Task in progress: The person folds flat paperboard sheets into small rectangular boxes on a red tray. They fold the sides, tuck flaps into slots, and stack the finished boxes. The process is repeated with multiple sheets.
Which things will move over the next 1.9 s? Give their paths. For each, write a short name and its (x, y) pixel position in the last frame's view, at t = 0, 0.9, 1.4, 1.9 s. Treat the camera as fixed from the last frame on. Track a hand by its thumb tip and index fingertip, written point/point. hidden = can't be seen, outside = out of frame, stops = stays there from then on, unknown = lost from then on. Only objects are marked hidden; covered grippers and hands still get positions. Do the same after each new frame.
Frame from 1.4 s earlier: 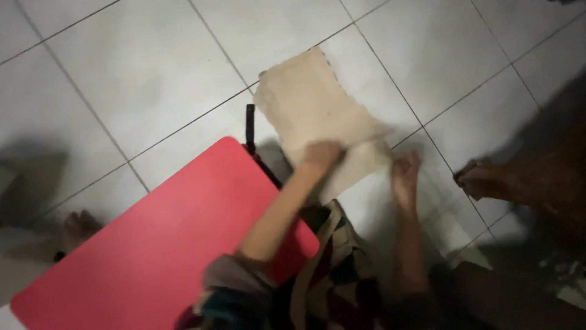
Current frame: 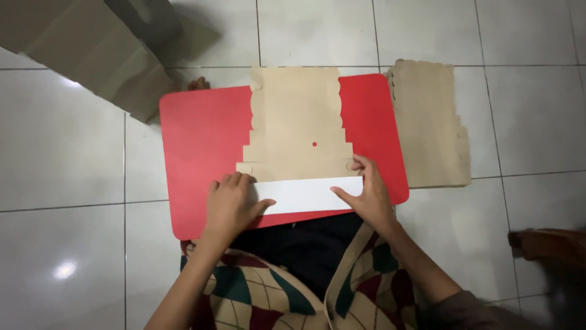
brown and white die-cut paperboard sheet: (298, 142) (293, 163) (288, 158) (288, 156)
left hand: (269, 205)/(252, 183) (259, 201)/(244, 188) (306, 175)/(302, 145) (288, 167)/(276, 138)
right hand: (330, 190)/(355, 155) (351, 178)/(361, 154) (303, 162)/(300, 141) (312, 152)/(308, 131)

